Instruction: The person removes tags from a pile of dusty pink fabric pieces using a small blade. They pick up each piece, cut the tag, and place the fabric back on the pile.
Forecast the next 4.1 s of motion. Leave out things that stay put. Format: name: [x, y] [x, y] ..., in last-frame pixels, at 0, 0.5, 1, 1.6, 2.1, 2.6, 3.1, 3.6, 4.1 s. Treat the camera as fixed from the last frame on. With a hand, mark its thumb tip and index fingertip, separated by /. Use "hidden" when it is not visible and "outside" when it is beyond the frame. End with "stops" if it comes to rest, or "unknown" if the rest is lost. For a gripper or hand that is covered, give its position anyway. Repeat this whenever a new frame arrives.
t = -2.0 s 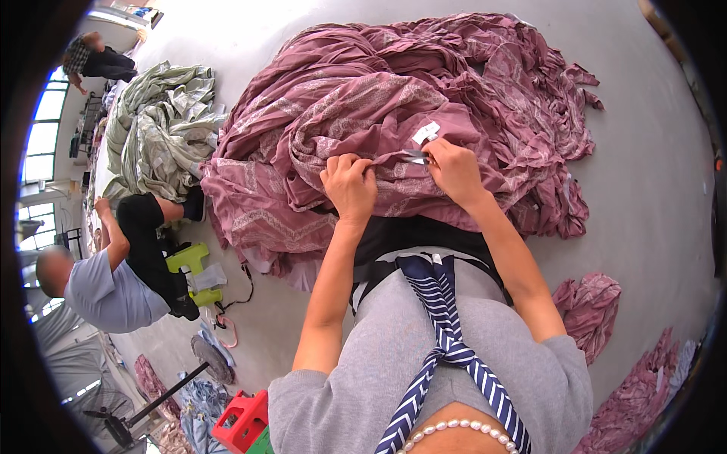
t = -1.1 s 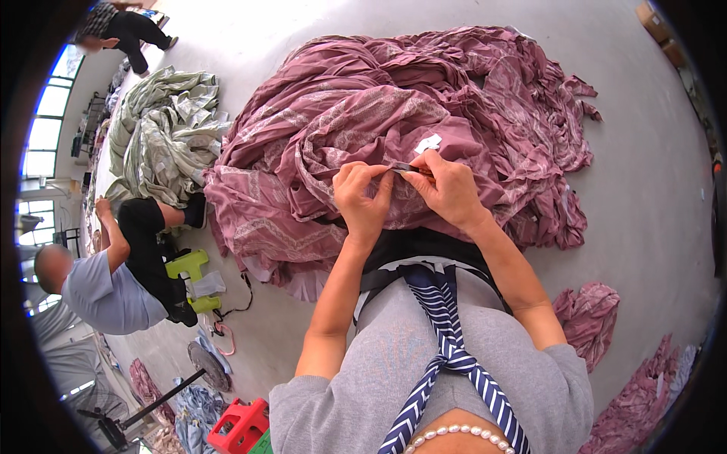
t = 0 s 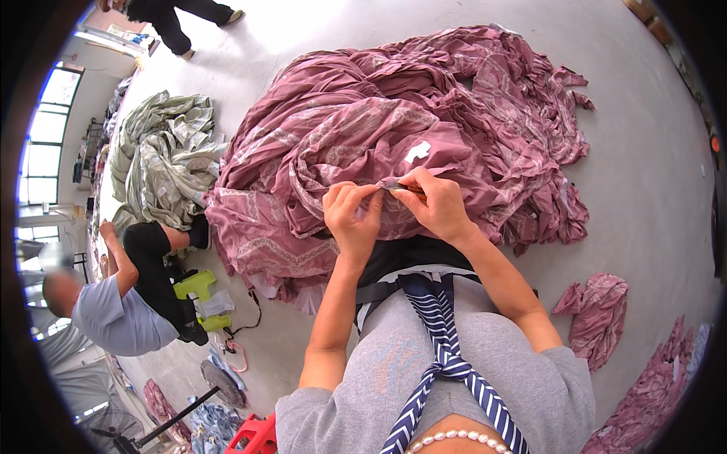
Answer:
small dark thread snips: [402, 188] [493, 165] [432, 185] [412, 156] [413, 158] [415, 163] [428, 140] [385, 162] [390, 171]
dusty pink patterned garment with white tag: [375, 165] [375, 171] [368, 172] [381, 160] [383, 159] [385, 159] [374, 166] [357, 172] [359, 168]
left hand: [381, 193]/[374, 190] [276, 206]/[276, 209] [342, 160]/[329, 145] [371, 161]/[376, 152] [381, 163]/[381, 155] [386, 165]/[389, 159] [363, 163]/[365, 154] [364, 174]/[358, 169] [355, 171]/[345, 160]
right hand: [395, 193]/[407, 184] [482, 161]/[486, 159] [423, 188]/[429, 179] [409, 163]/[426, 155] [406, 164]/[421, 157] [412, 164]/[421, 157] [402, 159]/[392, 145] [364, 172]/[364, 174] [374, 184]/[377, 177]

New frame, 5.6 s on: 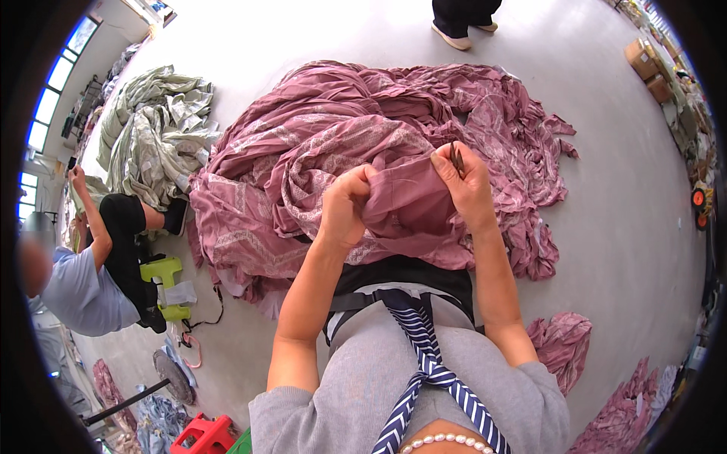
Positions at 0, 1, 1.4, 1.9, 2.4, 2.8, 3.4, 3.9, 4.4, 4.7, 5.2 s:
small dark thread snips: [457, 160] [423, 188] [442, 187] [416, 252] [456, 188] [456, 241] [464, 230] [439, 219] [446, 225] [438, 216] [428, 219]
dusty pink patterned garment with white tag: [381, 182] [384, 181] [384, 181] [385, 197] [374, 189] [386, 193] [385, 196] [379, 196] [378, 196] stops
left hand: [372, 182]/[374, 182] [393, 180]/[403, 182] [393, 177]/[402, 183] [333, 217]/[327, 211] [421, 229]/[420, 227] [404, 211]/[409, 206] [418, 230]/[417, 210] [419, 238]/[413, 213] [418, 230]/[413, 209] stops
right hand: [431, 158]/[437, 168] [422, 194]/[433, 179] [420, 199]/[427, 178] [413, 249]/[418, 240] [441, 183]/[445, 188] [441, 238]/[452, 244] [455, 233]/[464, 224] [434, 225]/[445, 217] [438, 228]/[451, 216] [434, 222]/[444, 210] [425, 228]/[437, 213]

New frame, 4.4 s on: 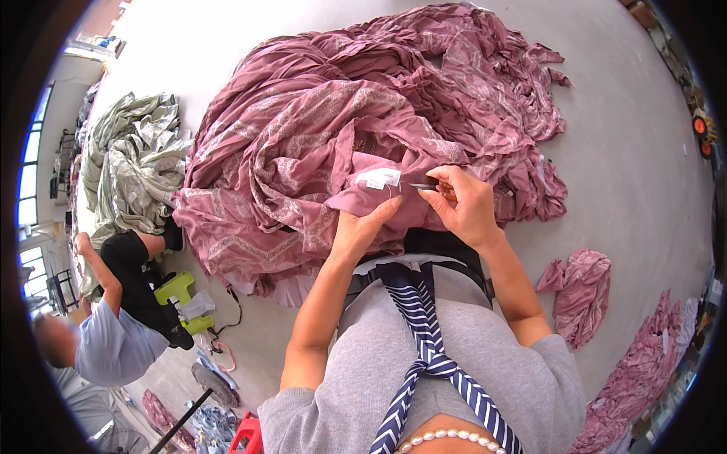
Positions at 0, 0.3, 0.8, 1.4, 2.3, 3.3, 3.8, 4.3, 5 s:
small dark thread snips: [429, 187] [418, 178] [407, 185] [403, 186] [407, 218] [389, 190] [387, 186] [411, 173] [477, 157]
dusty pink patterned garment with white tag: [346, 170] [345, 169] [341, 169] [339, 171] [339, 173] [333, 173] [336, 169] [332, 176] [332, 211]
left hand: [398, 199]/[390, 175] [398, 202]/[391, 178] [394, 203]/[389, 179] [393, 205]/[390, 183] [374, 199]/[377, 185] [378, 206]/[376, 198] [383, 209]/[379, 196] [387, 211]/[381, 194] [194, 306]/[187, 271]
right hand: [420, 192]/[433, 176] [415, 186]/[425, 170] [405, 196]/[415, 176] [402, 195]/[413, 180] [410, 207]/[403, 201] [388, 198]/[399, 185] [380, 193]/[393, 182] [405, 177]/[410, 166] [461, 152]/[465, 152]

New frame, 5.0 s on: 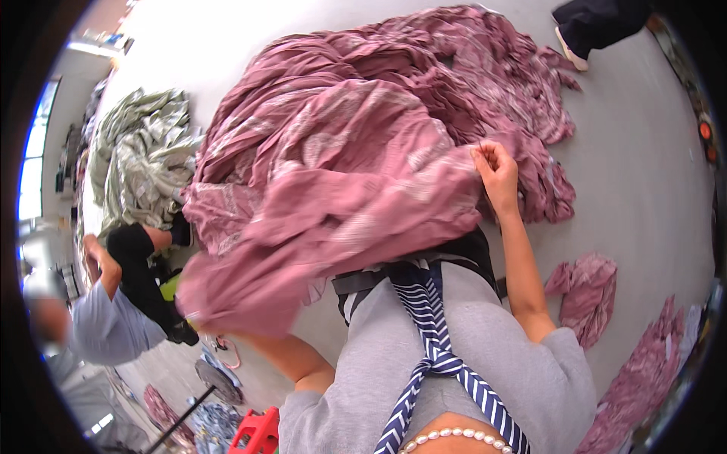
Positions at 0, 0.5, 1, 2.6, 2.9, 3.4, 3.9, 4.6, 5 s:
small dark thread snips: [488, 158] hidden hidden hidden [447, 186] [466, 155] [466, 162] [437, 200] [430, 223]
dusty pink patterned garment with white tag: [346, 210] [378, 175] [368, 183] [397, 159] [356, 182] [367, 181] [362, 179] [356, 180] [347, 179]
left hand: [203, 305]/[197, 270] [306, 190]/[286, 179] [360, 239]/[368, 224] [397, 139]/[398, 130] [380, 130]/[386, 114] [427, 169]/[425, 158] [428, 177]/[431, 172] [404, 169]/[402, 159] [405, 158]/[397, 155]
right hand: [473, 152]/[476, 153] [461, 186]/[460, 176] [429, 230]/[423, 220] [448, 189]/[445, 187] [436, 189]/[439, 188] [449, 160]/[441, 166] [450, 159]/[445, 165] [432, 206]/[435, 188] [429, 227]/[434, 206]

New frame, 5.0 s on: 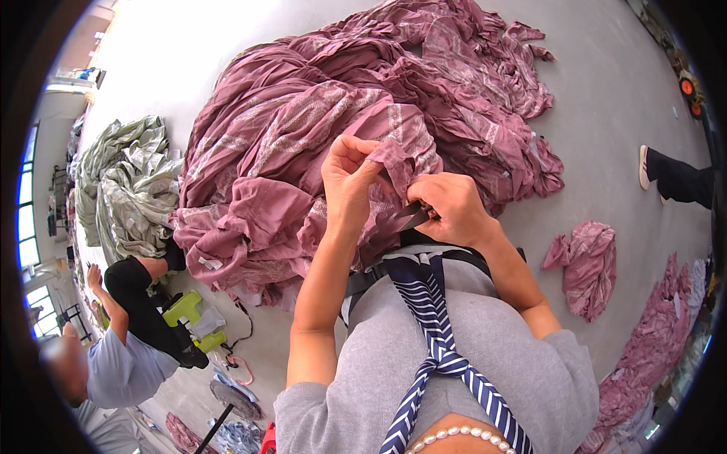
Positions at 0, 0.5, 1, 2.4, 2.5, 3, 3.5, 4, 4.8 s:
small dark thread snips: [413, 216] [420, 160] [414, 160] [467, 142] [464, 146] [449, 165] [441, 159] [435, 156] [499, 144]
dusty pink patterned garment with white tag: [324, 182] [328, 182] [327, 177] [347, 178] [347, 178] [350, 174] [354, 172] [351, 172] [314, 177]
left hand: [380, 152]/[371, 151] [370, 145]/[365, 146] [370, 152]/[376, 151] [384, 152]/[404, 154] [384, 151]/[403, 155] [379, 147]/[398, 146] [392, 151]/[412, 155] [405, 154]/[411, 176] [184, 154]/[161, 153]
right hand: [413, 219]/[414, 198] [419, 170]/[429, 150] [408, 169]/[419, 149] [442, 145]/[440, 155] [439, 146]/[436, 152] [439, 168]/[448, 156] [434, 168]/[447, 154] [432, 165]/[445, 150] [493, 139]/[490, 137]

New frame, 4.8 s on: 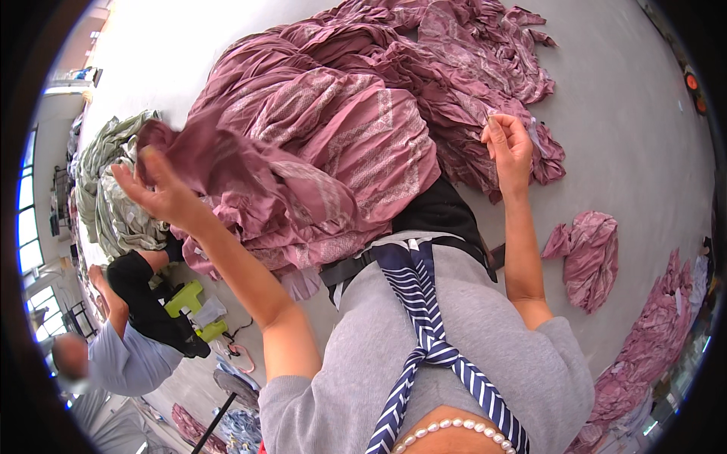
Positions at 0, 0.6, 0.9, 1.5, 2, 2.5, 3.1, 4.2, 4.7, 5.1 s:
small dark thread snips: [493, 128] [540, 86] [556, 72] [580, 50] [571, 88] hidden hidden [393, 242] [469, 150] [460, 136]
dusty pink patterned garment with white tag: [301, 165] [228, 152] [223, 165] [240, 162] [240, 159] [231, 163] stops
dusty pink patterned garment: [483, 125] [483, 125] [481, 112] [489, 43] [492, 69] [428, 146] [451, 110] hidden hidden hidden
dusty pink garment with pale pocket lining: hidden hidden hidden hidden hidden [439, 70] [421, 72] [379, 142] [371, 160] [366, 151]
left hand: [171, 148]/[150, 149] [140, 164]/[136, 154] [170, 238]/[163, 226] [246, 169]/[242, 152] [254, 168]/[249, 149] [421, 157]/[429, 157] [356, 175]/[356, 167] [271, 191]/[282, 167] [280, 182]/[261, 173] [397, 195]/[393, 178]
right hand: [487, 122]/[483, 120] [472, 147]/[470, 151] [486, 135]/[486, 148] [568, 47]/[563, 55] [552, 93]/[542, 93] [450, 189]/[445, 180] [491, 87]/[503, 70] [389, 253]/[384, 234] [449, 151]/[454, 141] [442, 137]/[446, 142]

